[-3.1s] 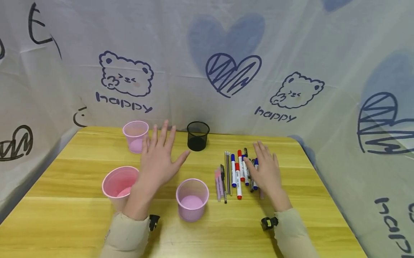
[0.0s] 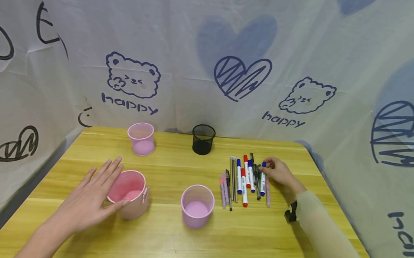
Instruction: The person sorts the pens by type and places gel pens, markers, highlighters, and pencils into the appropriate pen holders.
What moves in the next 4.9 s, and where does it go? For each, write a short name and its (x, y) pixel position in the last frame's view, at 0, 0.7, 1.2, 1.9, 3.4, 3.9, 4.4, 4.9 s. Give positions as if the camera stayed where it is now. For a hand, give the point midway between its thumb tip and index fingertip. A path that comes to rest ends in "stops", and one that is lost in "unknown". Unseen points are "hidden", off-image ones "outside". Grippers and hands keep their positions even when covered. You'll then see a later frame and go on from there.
blue-capped white marker: (263, 179) (264, 178) (265, 178) (260, 172) (212, 155) (189, 163) (163, 172) (144, 186)
right hand: (257, 163) (260, 160) (261, 158) (259, 152) (224, 142) (201, 149) (175, 161) (156, 175)

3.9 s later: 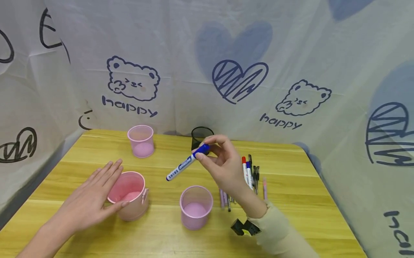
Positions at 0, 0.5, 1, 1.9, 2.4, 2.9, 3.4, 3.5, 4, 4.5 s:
blue-capped white marker: (187, 163) (162, 172) (144, 186) (133, 195) stops
right hand: (199, 149) (174, 161) (155, 175) (141, 188) (140, 188) (143, 185) (164, 172) (170, 168) (198, 152) (218, 146)

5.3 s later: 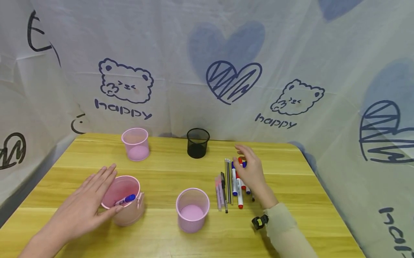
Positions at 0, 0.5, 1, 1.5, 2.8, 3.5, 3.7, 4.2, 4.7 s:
blue-capped white marker: (234, 180) (234, 180) (234, 180) (233, 178) (236, 172) (232, 164) (229, 161) (217, 159) (196, 161)
right hand: (232, 151) (231, 155) (230, 160) (227, 161) (233, 154) (233, 146) (231, 145) (222, 145) (207, 149)

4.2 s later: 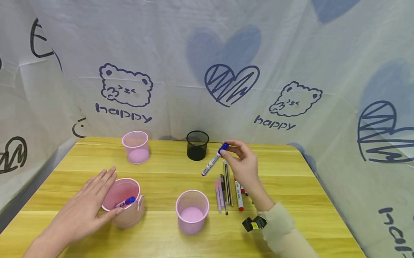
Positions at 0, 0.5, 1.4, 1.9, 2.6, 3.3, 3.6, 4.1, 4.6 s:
blue-capped white marker: (215, 160) (195, 162) (154, 179) (139, 190) (129, 198) stops
right hand: (221, 146) (205, 150) (169, 169) (149, 183) (136, 191) (135, 194) (139, 189) (161, 178) (188, 165)

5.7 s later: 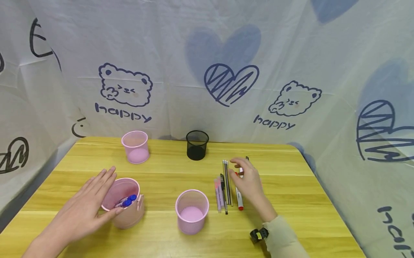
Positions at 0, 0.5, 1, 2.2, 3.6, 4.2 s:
red-capped white marker: (239, 195) (239, 195) (239, 195) (233, 191) (234, 173) (215, 166)
right hand: (227, 164) (233, 168) (231, 171) (225, 173) (232, 156) (218, 153)

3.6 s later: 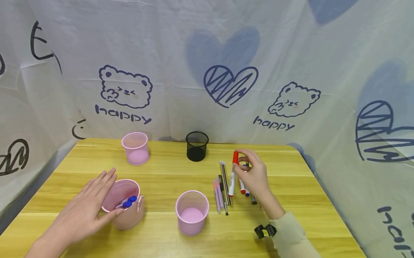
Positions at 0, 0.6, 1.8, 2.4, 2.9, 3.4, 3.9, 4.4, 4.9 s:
red-capped white marker: (234, 173) (215, 166) (160, 177) (140, 183) (134, 189) (130, 196) stops
right hand: (232, 157) (218, 154) (167, 165) (148, 174) (139, 181) (136, 188) (136, 190) (155, 180) (186, 166)

